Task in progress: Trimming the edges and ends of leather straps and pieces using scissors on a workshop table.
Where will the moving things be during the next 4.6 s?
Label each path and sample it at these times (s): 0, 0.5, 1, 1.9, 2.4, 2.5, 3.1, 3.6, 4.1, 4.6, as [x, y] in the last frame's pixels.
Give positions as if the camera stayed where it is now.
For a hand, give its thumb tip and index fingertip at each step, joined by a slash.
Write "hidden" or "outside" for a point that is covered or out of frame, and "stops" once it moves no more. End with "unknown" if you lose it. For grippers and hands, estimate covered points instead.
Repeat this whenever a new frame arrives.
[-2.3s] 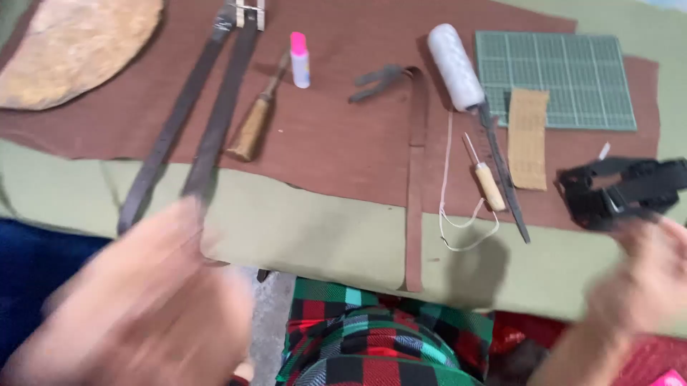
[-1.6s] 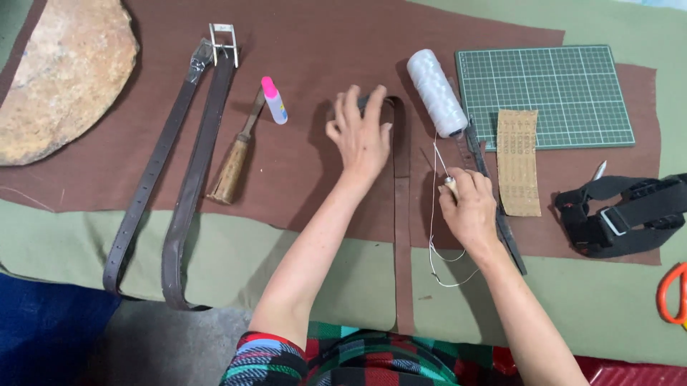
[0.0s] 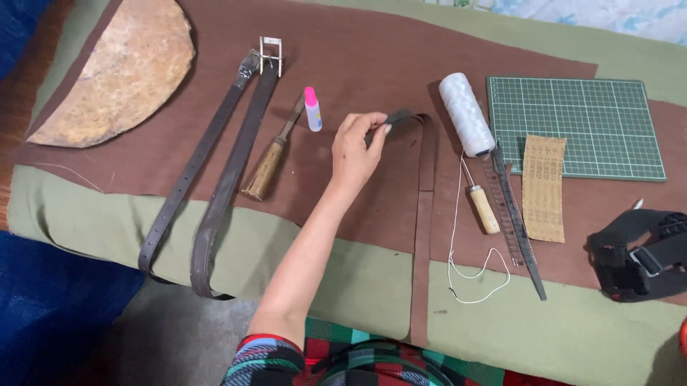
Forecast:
long brown leather strap: [425, 204] [425, 204] [424, 200] [426, 215] [426, 215] [426, 215] [426, 219] [426, 216] [427, 204] [427, 195]
small dark leather piece: [395, 117] [389, 119] [389, 119] [406, 110] [411, 125] [419, 142] [433, 143] [439, 149] [422, 133] [442, 127]
scissors with orange and yellow handles: hidden hidden hidden [481, 148] [485, 140] [484, 145] [475, 150] [473, 143] [474, 122] [473, 118]
left hand: [387, 130]/[385, 119] [368, 142]/[369, 135] [381, 130]/[383, 125] [398, 118]/[402, 112] [401, 130]/[399, 125] [415, 141]/[413, 135] [423, 161]/[424, 150] [426, 150]/[426, 142] [411, 121]/[430, 120] [429, 132]/[432, 119]

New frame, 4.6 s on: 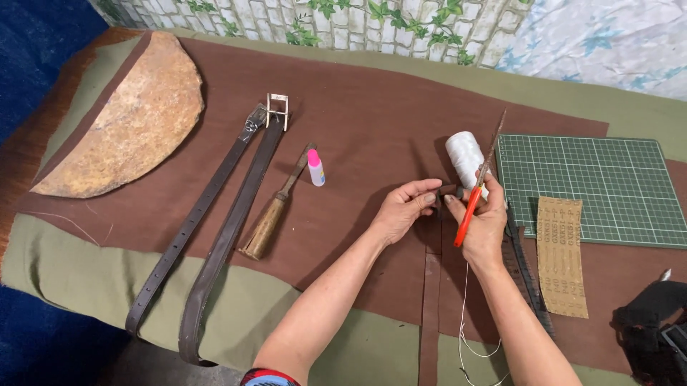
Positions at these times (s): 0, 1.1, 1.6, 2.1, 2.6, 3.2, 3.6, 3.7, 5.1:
scissors with orange and yellow handles: [479, 186] [462, 196] [460, 190] stops
left hand: [433, 195]/[437, 181] [431, 192]/[427, 184] [444, 204]/[437, 188] [444, 206]/[438, 182] [444, 204]/[437, 181] [444, 201]/[439, 182] stops
right hand: [449, 197]/[481, 174] [462, 220]/[470, 199] [459, 202]/[462, 198] [465, 198]/[470, 196] [464, 201]/[473, 198] [461, 201]/[470, 197] [461, 198]/[467, 191] [461, 197]/[469, 189] [447, 198]/[449, 187]

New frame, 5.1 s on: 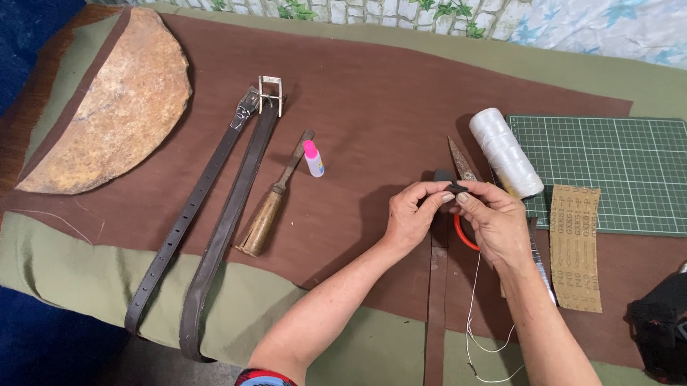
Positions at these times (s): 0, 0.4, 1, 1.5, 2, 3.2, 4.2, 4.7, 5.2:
long brown leather strap: [438, 257] [438, 258] [440, 261] [447, 295] [446, 336] [432, 332] [433, 336] [434, 346] [435, 350]
small dark leather piece: [455, 189] [457, 189] [453, 186] [456, 203] [452, 280] [440, 299] [440, 305] [441, 312] [444, 315]
left hand: [452, 192]/[450, 183] [457, 196]/[452, 181] [447, 192]/[445, 182] [454, 209]/[452, 201] [448, 290]/[444, 279] [436, 311]/[430, 299] [434, 312]/[430, 301] [437, 323]/[432, 313] [440, 328]/[436, 321]
right hand: [455, 192]/[457, 180] [458, 191]/[457, 182] [454, 195]/[456, 184] [451, 209]/[455, 196] [452, 284]/[452, 272] [443, 314]/[445, 299] [439, 319]/[446, 312] [436, 324]/[444, 324] [439, 329]/[446, 328]

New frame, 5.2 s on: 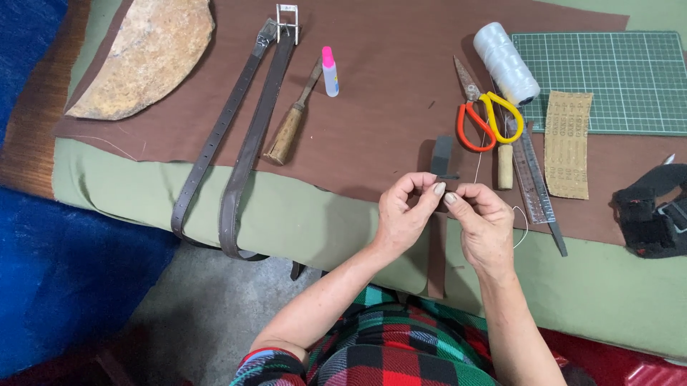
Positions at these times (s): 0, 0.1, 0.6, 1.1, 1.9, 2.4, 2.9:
small dark leather piece: [448, 178] [448, 177] [450, 182] [447, 186] [447, 190] [445, 191] [454, 191]
right hand: [443, 193]/[449, 192] [445, 194]/[451, 192] [449, 197]/[451, 194] [444, 199]/[450, 186] [444, 203]/[453, 182] [443, 204]/[450, 186] [457, 195]/[458, 187]

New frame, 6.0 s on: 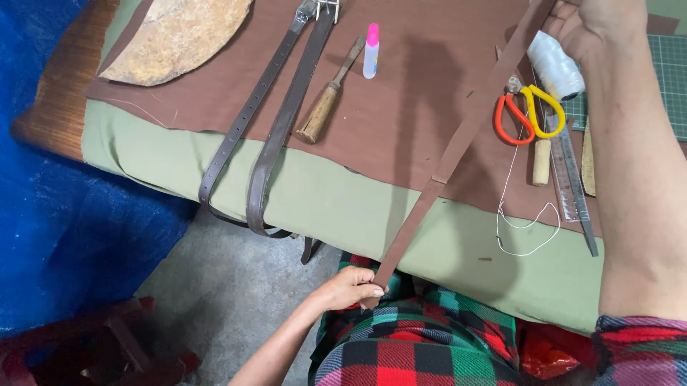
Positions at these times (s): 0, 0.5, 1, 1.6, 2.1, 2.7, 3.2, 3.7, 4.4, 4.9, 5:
long brown leather strap: [451, 159] [462, 155] [462, 152] [485, 131] [486, 142] [494, 152] [503, 166] [485, 193] [458, 194] [456, 189] [458, 180]
small dark leather piece: hidden hidden hidden hidden hidden hidden hidden hidden hidden [478, 131] [480, 147]
left hand: [382, 292]/[375, 297] [394, 296]/[385, 299] [411, 201]/[417, 192] [485, 136]/[485, 116] [483, 157]/[477, 141] [484, 131]/[511, 141] [498, 157]/[517, 147] [500, 175]/[506, 165] [468, 174]/[464, 147] [463, 165]/[454, 132] [462, 157]/[452, 124]
right hand: [565, 9]/outside outside outside outside outside outside outside outside [501, 105]/[507, 100] [489, 141]/[486, 126] [476, 170]/[472, 151]

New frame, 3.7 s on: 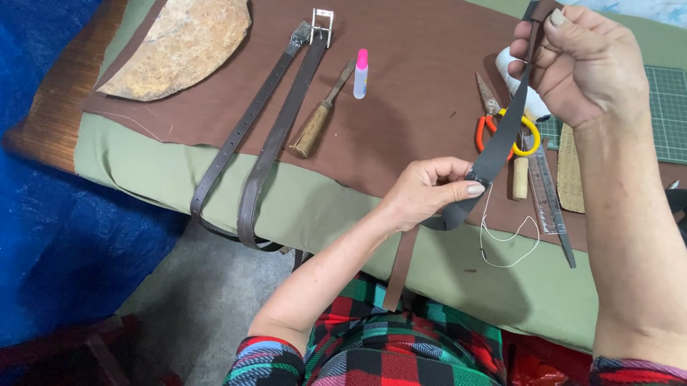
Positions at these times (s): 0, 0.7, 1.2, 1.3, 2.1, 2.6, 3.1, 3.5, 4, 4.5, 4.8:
long brown leather strap: [464, 204] [441, 206] [438, 201] [441, 193] [457, 195] [448, 180] [437, 178] [436, 178] [434, 181] [437, 195] [435, 203]
small dark leather piece: hidden hidden [459, 148] [461, 162] stops
left hand: [477, 187]/[483, 178] [449, 186]/[446, 162] [444, 179]/[436, 148] [444, 172]/[434, 140] [480, 124]/[483, 102] [459, 91]/[473, 93] [455, 49]/[467, 71] [452, 60]/[439, 54] [408, 163]/[409, 158] [415, 185]/[419, 184] [414, 190]/[420, 190]
right hand: [547, 20]/[543, 26] [480, 125]/[486, 120] [470, 158]/[467, 144] [457, 184]/[454, 167] [455, 253]/[449, 233] [442, 271]/[435, 254] [431, 287]/[426, 284] [429, 286]/[427, 291] [424, 295]/[421, 308] [424, 314]/[431, 327] [429, 323]/[423, 328]

